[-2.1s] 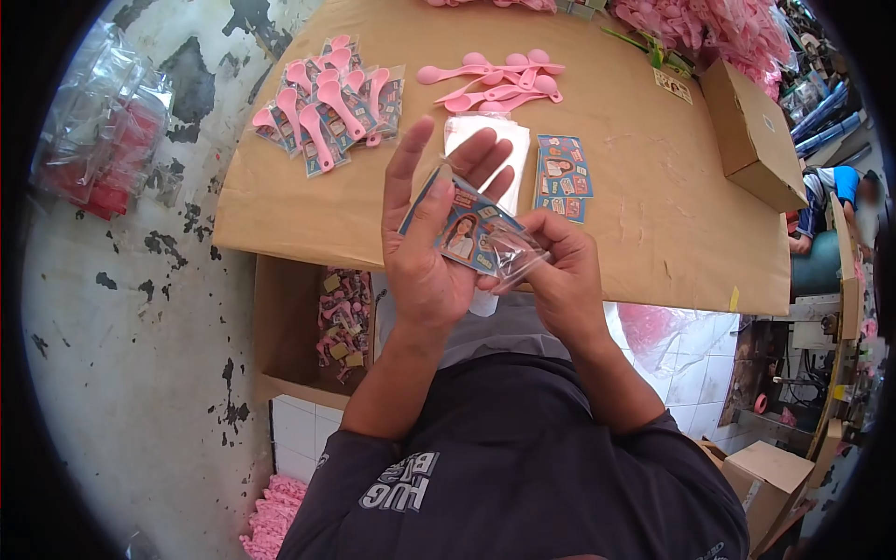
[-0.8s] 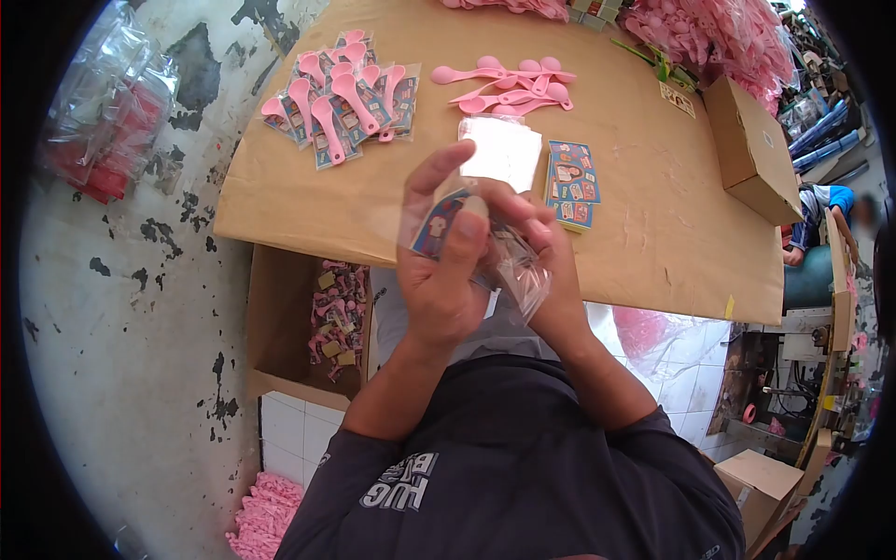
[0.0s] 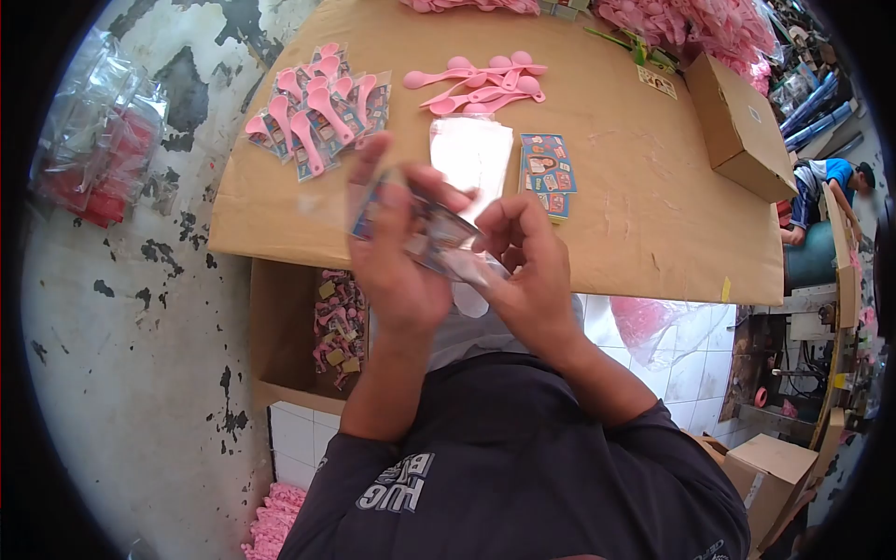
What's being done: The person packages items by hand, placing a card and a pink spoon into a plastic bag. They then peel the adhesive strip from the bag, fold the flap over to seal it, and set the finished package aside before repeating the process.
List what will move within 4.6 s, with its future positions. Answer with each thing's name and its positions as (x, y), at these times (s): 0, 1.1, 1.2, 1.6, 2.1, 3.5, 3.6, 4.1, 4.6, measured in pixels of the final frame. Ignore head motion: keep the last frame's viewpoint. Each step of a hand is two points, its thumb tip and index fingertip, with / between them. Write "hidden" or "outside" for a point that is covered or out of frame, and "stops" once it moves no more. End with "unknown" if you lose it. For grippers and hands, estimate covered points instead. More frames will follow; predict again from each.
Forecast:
blue picture card: (417, 228) (417, 198) (418, 199) (403, 221) (386, 227) (285, 226) (270, 233) (244, 217) (298, 250)
clear plastic bag: (420, 231) (425, 206) (424, 206) (399, 224) (385, 230) (308, 250) (271, 270) (262, 242) (330, 283)
left hand: (386, 197)/(384, 136) (407, 171)/(431, 134) (412, 173)/(435, 140) (374, 179)/(395, 146) (351, 183)/(365, 149) (143, 236)/(157, 186) (137, 214)/(154, 176) (143, 204)/(156, 169) (150, 272)/(160, 183)
right hand: (454, 257)/(485, 229) (484, 275)/(428, 230) (484, 275)/(429, 227) (490, 296)/(475, 270) (493, 334)/(503, 287) (380, 355)/(350, 316) (392, 358)/(358, 314) (409, 328)/(401, 302) (388, 384)/(363, 346)

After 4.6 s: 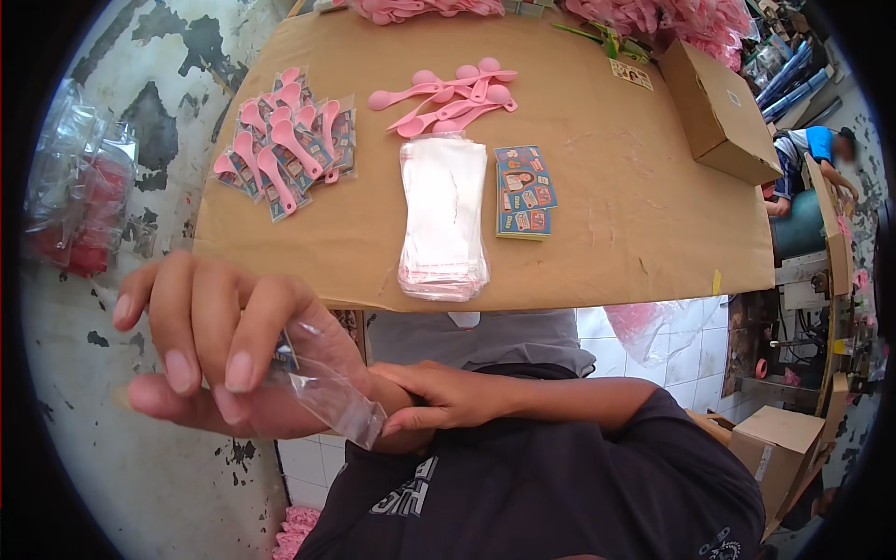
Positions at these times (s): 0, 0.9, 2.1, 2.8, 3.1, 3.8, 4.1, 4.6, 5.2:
blue picture card: (277, 350) (219, 274) (305, 236) (360, 211) (399, 218) (414, 234) (438, 250) (481, 240) (477, 275)
clear plastic bag: (315, 378) (240, 272) (312, 238) (379, 220) (402, 221) (424, 242) (450, 262) (481, 223) (476, 260)
pink plastic spoon: (420, 109) (420, 109) (462, 77) (411, 226) (396, 206) (394, 221) (421, 229) (491, 294) hidden
left hand: (146, 404)/(128, 303) (155, 298)/(165, 228) (255, 225)/(275, 184) (311, 192)/(350, 145) (343, 189)/(391, 147) (347, 191)/(392, 160) (392, 184)/(441, 160) (464, 215)/(472, 168) (478, 254)/(463, 182)
right hand: (388, 427)/(358, 389) (509, 205)/(501, 228) (480, 79)/(481, 78) (474, 247)/(465, 235) (467, 241)/(471, 219) (492, 273)/(474, 240) (487, 231)/(451, 215) (492, 222)/(509, 148) (496, 197)/(490, 172)

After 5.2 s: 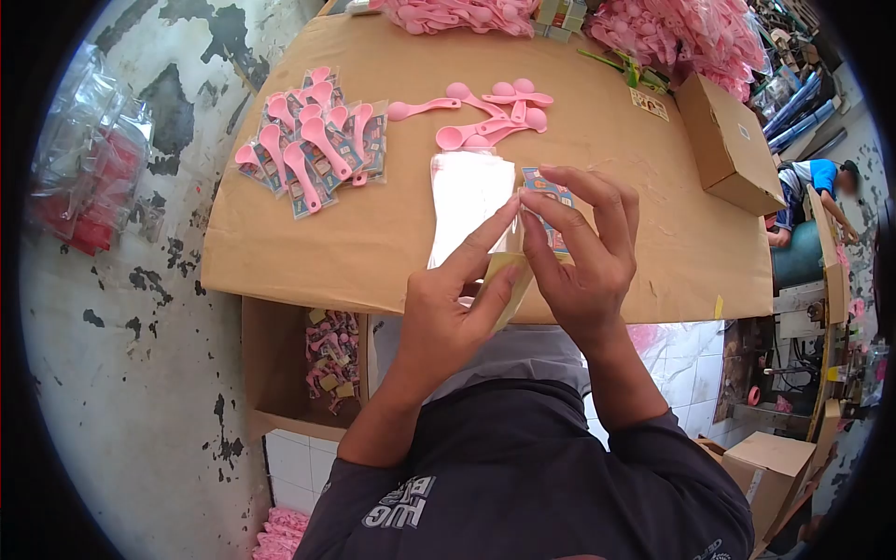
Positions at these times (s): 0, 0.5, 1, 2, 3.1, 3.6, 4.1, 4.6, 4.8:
blue picture card: (504, 287) (498, 286) (499, 273) (512, 264) (328, 182) stops
clear plastic bag: (504, 273) (499, 276) (499, 270) (515, 269) (328, 182) stops
pink plastic spoon: hidden hidden hidden (519, 316) (320, 177) stops
blue picture card: (549, 197) (549, 197) (549, 197) (549, 197) (550, 191) (592, 172) (494, 242) (481, 250) (480, 233)
clear plastic bag: hidden hidden hidden hidden (470, 226) (412, 233) (389, 210) (416, 231) (425, 228)
thin adhesive backing strip: (519, 203) (645, 196) hidden hidden hidden hidden hidden hidden hidden
left hand: (513, 266)/(503, 197) (503, 264)/(496, 225) (483, 245)/(487, 219) (510, 269)/(510, 232) (453, 219)/(429, 225) (410, 203)/(408, 203) (404, 210)/(403, 189) (432, 222)/(435, 201) (442, 224)/(443, 200)
right hand: (533, 213)/(533, 190) (660, 181)/(664, 171) (537, 240)/(527, 226) (536, 248)/(557, 192) (546, 202)/(572, 206) (593, 183)/(587, 186) (510, 250)/(508, 234) (496, 259)/(490, 244) (518, 236)/(516, 225)

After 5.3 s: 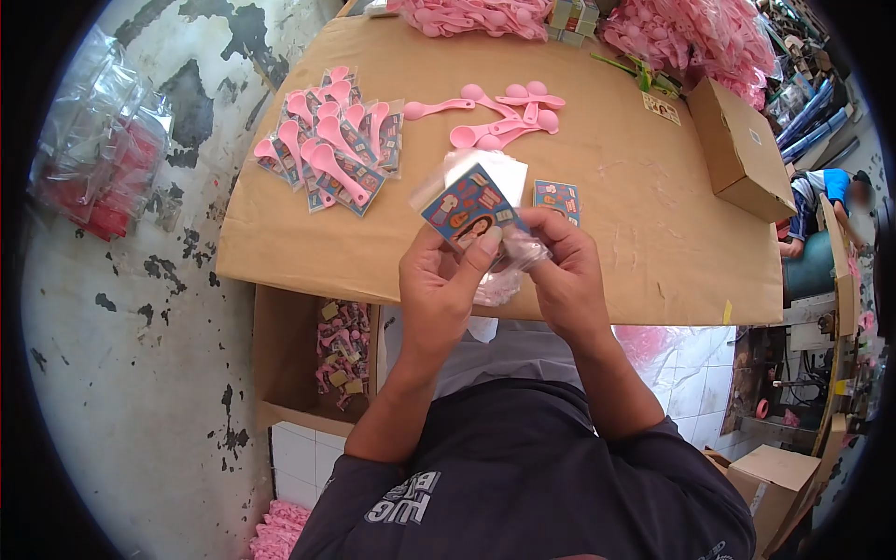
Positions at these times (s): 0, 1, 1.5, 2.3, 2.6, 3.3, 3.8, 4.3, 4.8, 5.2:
blue picture card: (473, 214) (433, 238) (344, 240) (303, 233) (339, 221) (416, 226) (443, 241) (457, 252) (497, 271) (500, 279)
clear plastic bag: (476, 217) (455, 248) (361, 249) (338, 232) (359, 224) (434, 236) (458, 253) (468, 275) (497, 253) (503, 262)
pink plastic spoon: (438, 106) (438, 106) (438, 106) (487, 114) (464, 260) (445, 237) (438, 223) (450, 221) hidden hidden
left hand: (492, 234)/(482, 193) (434, 215)/(438, 164) (316, 201)/(333, 176) (250, 237)/(266, 189) (285, 220)/(310, 170) (414, 198)/(425, 169) (433, 202)/(448, 180) (433, 200)/(479, 179) (494, 239)/(494, 185) (506, 238)/(497, 191)
right hand: (514, 228)/(508, 214) (474, 246)/(506, 249) (533, 155)/(531, 145) (527, 145)/(521, 130) (503, 287)/(500, 270) (512, 269)/(497, 245) (496, 273)/(502, 243) (511, 266)/(478, 251) (507, 257)/(523, 178) (545, 221)/(568, 183)

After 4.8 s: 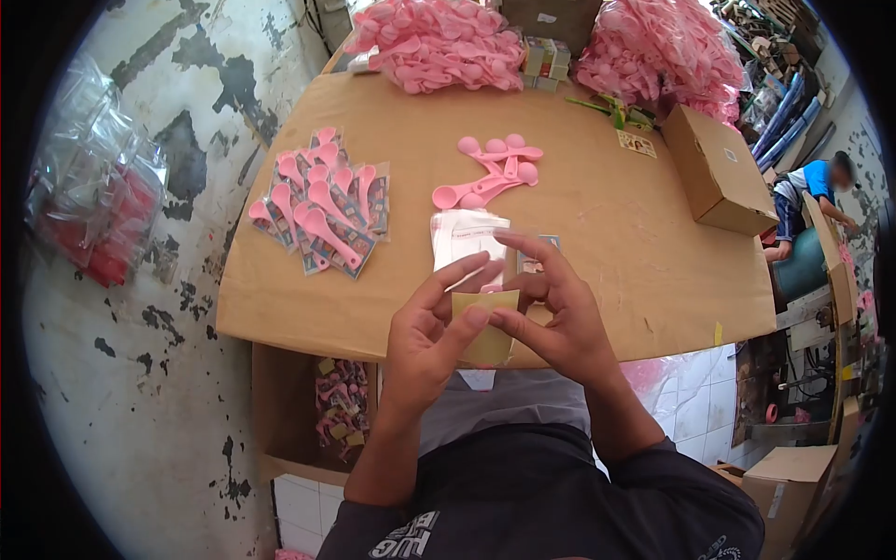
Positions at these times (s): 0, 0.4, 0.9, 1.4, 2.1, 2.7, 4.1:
blue picture card: (484, 328) (488, 335) (496, 342) (488, 335) (504, 324) (483, 342) (377, 199)
clear plastic bag: (484, 311) (491, 317) (497, 329) (489, 327) (504, 321) (483, 339) (377, 197)
pink plastic spoon: hidden hidden hidden hidden hidden (487, 382) (375, 192)
thin adhesive backing strip: hidden hidden (508, 258) (598, 224) hidden hidden hidden
left hand: (478, 302)/(476, 248) (491, 297)/(480, 253) (504, 313)/(495, 257) (487, 308)/(483, 277) (473, 293)/(480, 277) (449, 311)/(444, 299) (319, 252)/(336, 226)
right hand: (492, 315)/(503, 240) (526, 278)/(544, 242) (521, 268)/(520, 247) (616, 216)/(621, 208) (532, 279)/(520, 272) (504, 317)/(503, 312) (555, 269)/(563, 257)

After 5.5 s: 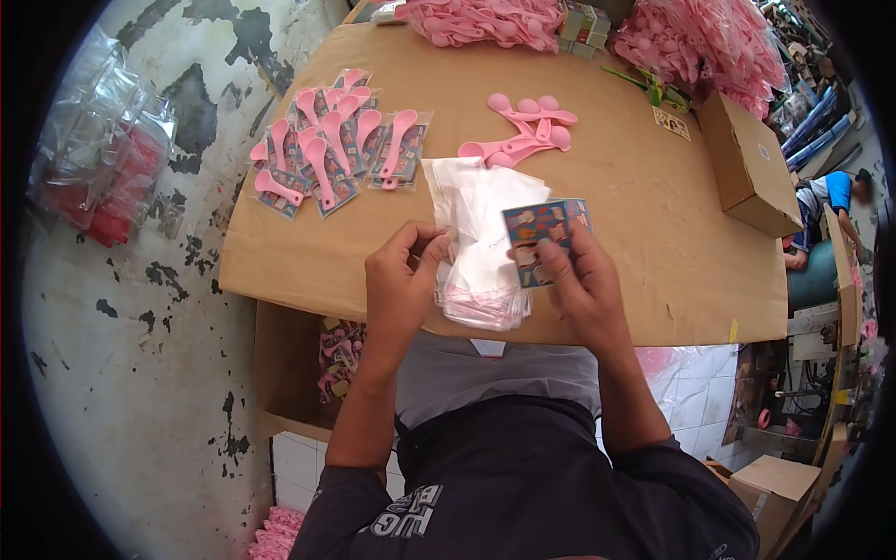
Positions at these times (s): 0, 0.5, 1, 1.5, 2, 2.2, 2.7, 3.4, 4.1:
blue picture card: (540, 242) (524, 240) (528, 243) (518, 274) (503, 273) (508, 278) (542, 295) (547, 275) (621, 258)
clear plastic bag: (451, 224) (406, 237) (460, 239) (446, 235) (427, 238) (440, 242) (485, 268) (551, 263) (636, 265)
left hand: (444, 232)/(447, 233) (407, 221)/(393, 202) (461, 223)/(455, 208) (464, 233)/(459, 212) (455, 238)/(443, 213) (470, 247)/(463, 222) (515, 268)/(512, 239) (598, 294)/(592, 256) (643, 240)/(614, 148)
right hand: (545, 241)/(538, 238) (539, 250)/(541, 242) (554, 257)/(543, 253) (543, 276)/(534, 264) (530, 270)/(521, 261) (532, 272)/(522, 263) (569, 294)/(554, 286) (599, 301)/(598, 298) (643, 275)/(635, 279)

